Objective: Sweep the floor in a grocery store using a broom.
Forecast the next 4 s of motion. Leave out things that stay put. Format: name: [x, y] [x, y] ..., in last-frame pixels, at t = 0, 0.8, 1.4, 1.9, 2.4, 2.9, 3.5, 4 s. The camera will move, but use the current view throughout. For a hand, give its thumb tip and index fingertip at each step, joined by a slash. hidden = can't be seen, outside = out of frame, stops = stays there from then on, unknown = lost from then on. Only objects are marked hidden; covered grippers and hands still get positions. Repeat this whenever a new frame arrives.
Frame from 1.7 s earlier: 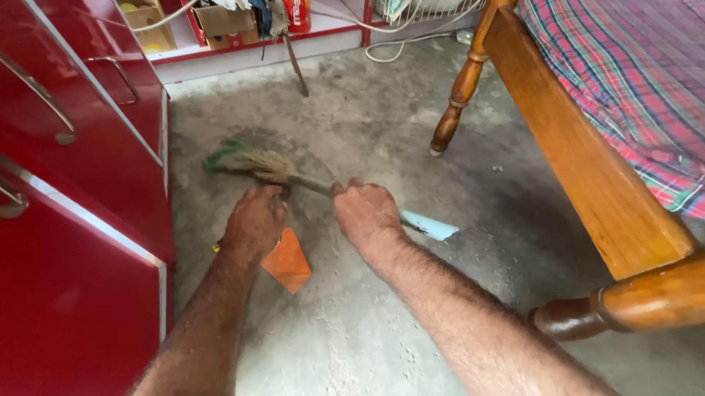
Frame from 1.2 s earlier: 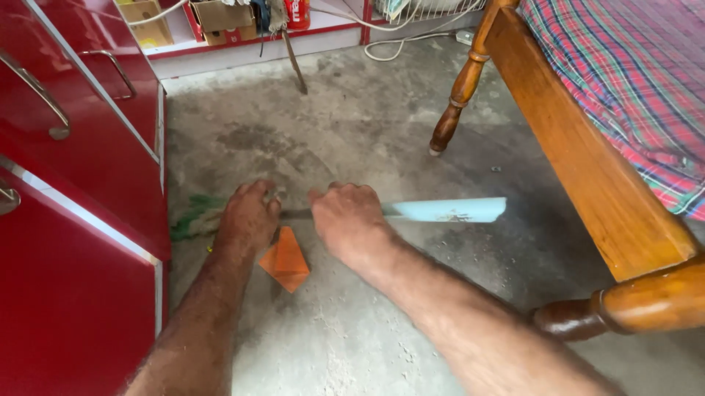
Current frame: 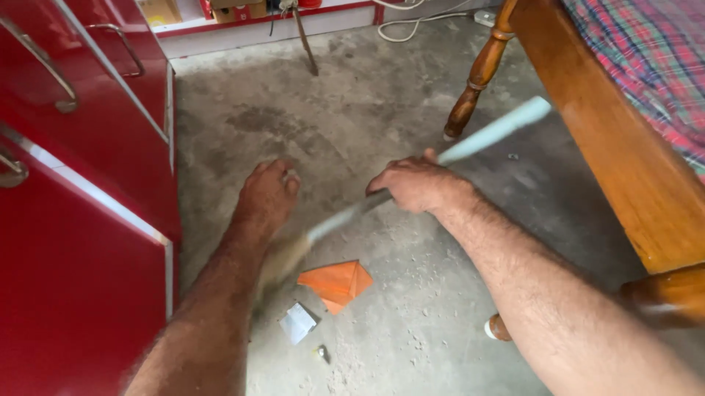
grass broom with pale blue handle: [380, 198] [371, 182] [371, 187] [380, 192] [396, 179] [374, 192] [350, 187] [353, 175]
left hand: [293, 179]/[289, 166] [301, 178]/[298, 166] [299, 183]/[294, 170] [301, 184]/[296, 171] [328, 181]/[325, 168] [329, 179]/[325, 164] [328, 178]/[324, 160] [325, 174]/[322, 158]
right hand: [403, 194]/[369, 200] [383, 199]/[365, 178] [382, 198]/[362, 188] [395, 195]/[371, 186] [400, 183]/[381, 171] [385, 197]/[359, 181] [377, 206]/[366, 188] [362, 197]/[371, 188]

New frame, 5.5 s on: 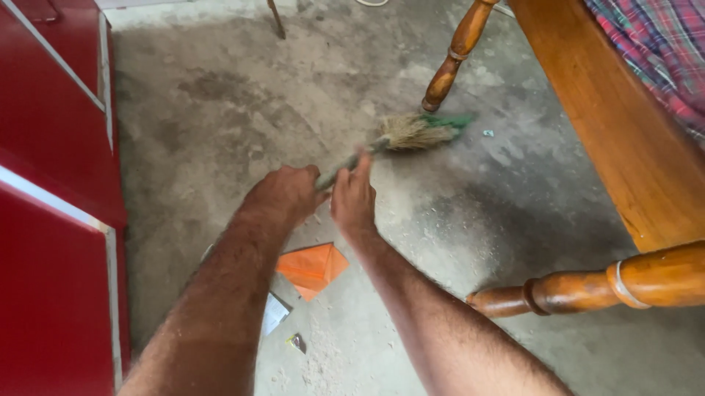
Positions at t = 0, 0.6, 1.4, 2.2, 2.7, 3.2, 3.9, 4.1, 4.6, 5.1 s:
grass broom with pale blue handle: [347, 167] [352, 161] [354, 169] [409, 163] [405, 162] [434, 218] [338, 199] [299, 141] [281, 154] [346, 155]
left hand: [326, 198]/[311, 186] [316, 193]/[319, 176] [314, 207]/[329, 171] [336, 232]/[355, 182] [343, 175]/[339, 153] [354, 208]/[361, 171] [249, 176]/[244, 148] [213, 183]/[204, 143] [200, 144]/[185, 107] [309, 220]/[303, 219]
right hand: [341, 174]/[344, 170] [337, 179]/[343, 157] [369, 171]/[368, 153] [394, 182]/[395, 169] [387, 160]/[390, 154] [389, 210]/[408, 202] [298, 202]/[315, 193] [282, 155]/[293, 140] [251, 158]/[269, 143] [320, 191]/[323, 150]

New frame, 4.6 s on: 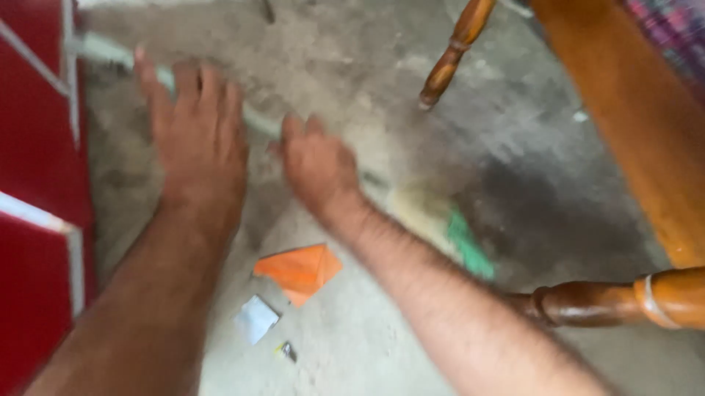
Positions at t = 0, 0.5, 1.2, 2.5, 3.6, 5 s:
grass broom with pale blue handle: [303, 143] [363, 146] [382, 139] [456, 164] outside outside
folded orange paper: [300, 271] [300, 271] [300, 271] [300, 271] [300, 271] outside
white paper piece: [257, 319] [257, 319] [257, 319] hidden hidden outside
left hand: [225, 131]/[211, 93] [326, 209]/[319, 209] [363, 153]/[344, 153] [437, 216]/[406, 201] outside/[478, 392] outside
right hand: [273, 146]/[290, 131] [337, 182]/[341, 140] [388, 167]/[392, 151] [508, 236]/[498, 201] outside outside

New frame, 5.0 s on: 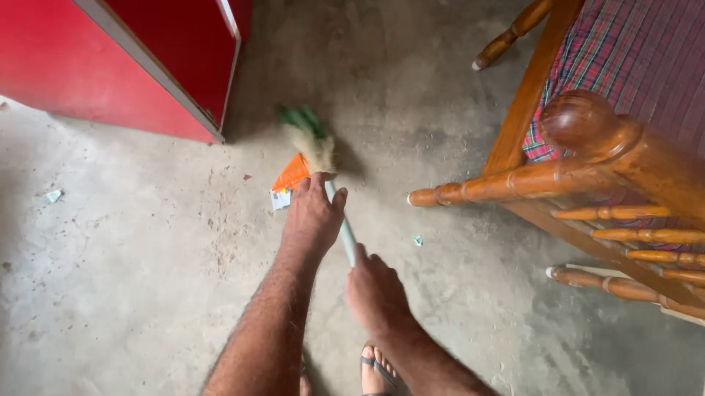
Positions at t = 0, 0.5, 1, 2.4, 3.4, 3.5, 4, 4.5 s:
grass broom with pale blue handle: [333, 196] [387, 195] [290, 221] [378, 248] [290, 286] [282, 285] [310, 265] [342, 288]
folded orange paper: [293, 174] [236, 216] [236, 216] [236, 216] [236, 216] [237, 225] [74, 377] [74, 377]
white paper piece: [280, 199] [262, 238] [262, 238] [262, 238] [262, 238] [265, 238] [193, 316] [193, 316]
left hand: [343, 192]/[327, 176] [328, 200]/[311, 185] [311, 213]/[293, 201] [351, 267]/[332, 249] [327, 286]/[309, 269] [326, 286]/[306, 270] [325, 290]/[306, 277] [295, 320]/[276, 308]
right hand: [360, 266]/[365, 253] [395, 237]/[402, 230] [328, 281]/[330, 263] [381, 342]/[394, 306] [298, 371]/[327, 330] [297, 357]/[321, 313] [323, 346]/[335, 316] [350, 387]/[364, 356]

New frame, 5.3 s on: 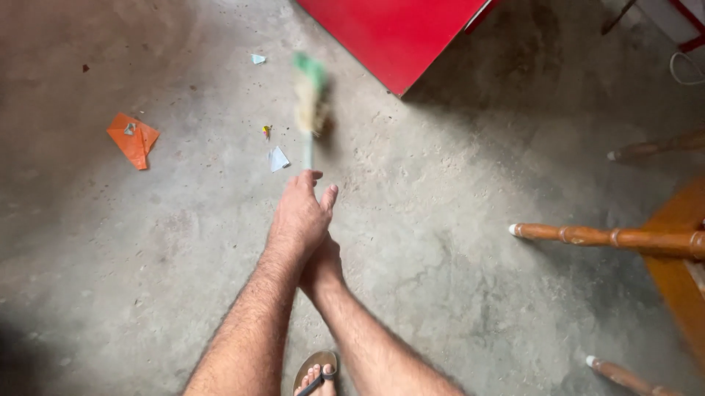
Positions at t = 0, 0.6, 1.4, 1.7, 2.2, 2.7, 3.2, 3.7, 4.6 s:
grass broom with pale blue handle: [308, 148] [285, 175] [352, 321] [269, 232] outside [223, 284] outside [240, 382] [208, 218]
folded orange paper: [132, 139] [132, 139] [132, 139] [132, 139] [132, 139] [132, 139] [132, 139] [191, 118] [211, 98]
left hand: [332, 189]/[315, 176] [295, 196]/[278, 187] [332, 186]/[311, 188] [325, 208]/[306, 212] [304, 261]/[284, 268] [289, 306]/[272, 312] [282, 331]/[266, 340] [272, 342]/[257, 350] [257, 353]/[240, 363]
right hand: [284, 245]/[301, 231] [288, 269]/[314, 238] [413, 274]/[406, 259] [378, 212]/[382, 194] [376, 331]/[357, 339] [334, 259]/[305, 243] [329, 330]/[331, 318] [360, 333]/[342, 317] [307, 217]/[293, 199]

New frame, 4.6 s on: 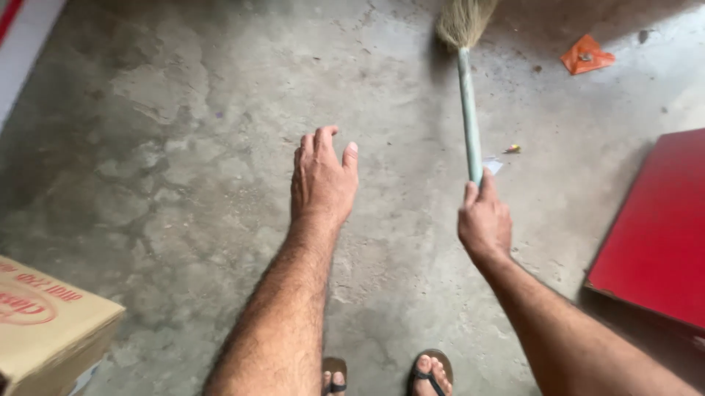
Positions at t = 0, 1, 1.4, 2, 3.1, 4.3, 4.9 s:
grass broom with pale blue handle: [465, 82] [382, 197] [476, 164] [545, 173] [501, 232] [551, 120] [562, 65]
white paper piece: [492, 166] [492, 166] [492, 166] [492, 166] [492, 166] [614, 53] outside
small yellow and silver wrapper: [513, 148] [513, 148] [513, 148] [513, 148] hidden [597, 87] hidden
left hand: [352, 146]/[332, 130] [466, 172]/[447, 150] [505, 185]/[483, 160] [537, 200]/[515, 173] [553, 188]/[537, 162] [586, 51]/[574, 40] [602, 18]/[585, 14]
right hand: [471, 184]/[486, 167] [496, 278]/[483, 246] [584, 257]/[580, 223] [672, 266]/[661, 236] [428, 281]/[431, 290] [513, 112]/[479, 106] [503, 52]/[474, 87]

